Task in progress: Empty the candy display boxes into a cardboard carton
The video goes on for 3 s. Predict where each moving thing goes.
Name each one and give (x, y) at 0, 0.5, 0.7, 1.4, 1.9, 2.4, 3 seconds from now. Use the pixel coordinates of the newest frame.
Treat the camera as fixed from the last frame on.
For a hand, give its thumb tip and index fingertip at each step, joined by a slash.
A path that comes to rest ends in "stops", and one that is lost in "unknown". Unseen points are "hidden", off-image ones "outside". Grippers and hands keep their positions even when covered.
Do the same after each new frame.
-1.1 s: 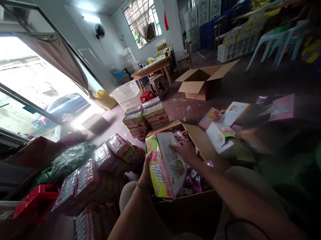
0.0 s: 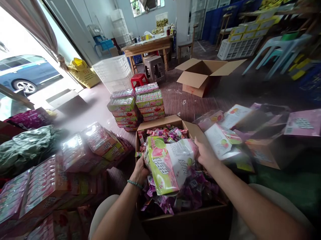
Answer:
green candy display box: (170, 163) (159, 148) (162, 138) (169, 138) (217, 133) (272, 128) (267, 136)
heap of loose candy packets: (176, 187) (176, 187) (176, 187) (176, 187) (176, 187) (173, 172) (168, 167)
left hand: (149, 152)/(155, 150) (151, 146)/(154, 139) (142, 144)/(150, 142) (128, 136)/(144, 129) (143, 136)/(150, 133) (177, 168)/(173, 151) (160, 155)/(156, 143)

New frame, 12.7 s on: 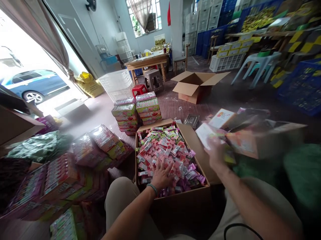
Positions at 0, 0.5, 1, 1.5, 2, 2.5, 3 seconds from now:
orange candy display box: (253, 141) (252, 147) stops
heap of loose candy packets: (168, 160) (165, 160) (167, 160) (167, 158) (167, 155) (167, 160) (163, 166)
left hand: (174, 175)/(172, 163) (166, 178)/(154, 159) (168, 184)/(157, 165) (162, 146)/(158, 140) (154, 141)/(152, 138) (152, 146)/(149, 142) (95, 184)/(82, 185)
right hand: (198, 140)/(201, 134) (163, 169)/(162, 153) (162, 176)/(160, 163) (159, 173)/(158, 160) (156, 168)/(156, 157) (166, 171)/(166, 162) (167, 193)/(163, 180)

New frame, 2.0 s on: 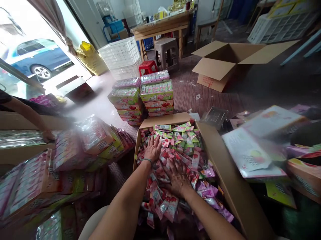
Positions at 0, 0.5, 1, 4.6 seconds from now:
green candy display box: (55, 227) (55, 227) (55, 227) (157, 159)
heap of loose candy packets: (178, 173) (179, 187) (174, 208) (174, 208)
left hand: (161, 143)/(158, 136) (158, 152)/(154, 143) (79, 199)/(65, 197) (138, 151)/(148, 144)
right hand: (160, 183)/(162, 165) (175, 193)/(174, 176) (173, 227)/(169, 202) (178, 211)/(185, 159)

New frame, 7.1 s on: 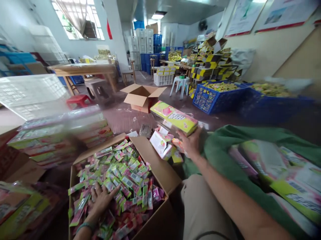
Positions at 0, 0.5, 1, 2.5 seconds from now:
green candy display box: (174, 119) (189, 129) (170, 128) (170, 128)
right hand: (178, 131)/(191, 122) (184, 136)/(180, 129) (120, 182)/(119, 164) (93, 182)/(97, 168)

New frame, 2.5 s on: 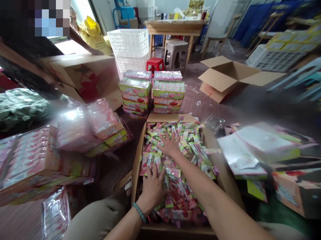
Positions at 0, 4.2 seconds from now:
orange candy display box: (58, 213) (162, 165)
heap of loose candy packets: (176, 170) (182, 188)
left hand: (169, 189)/(165, 167) (145, 156)/(152, 146)
right hand: (155, 145)/(159, 135) (188, 175)/(194, 183)

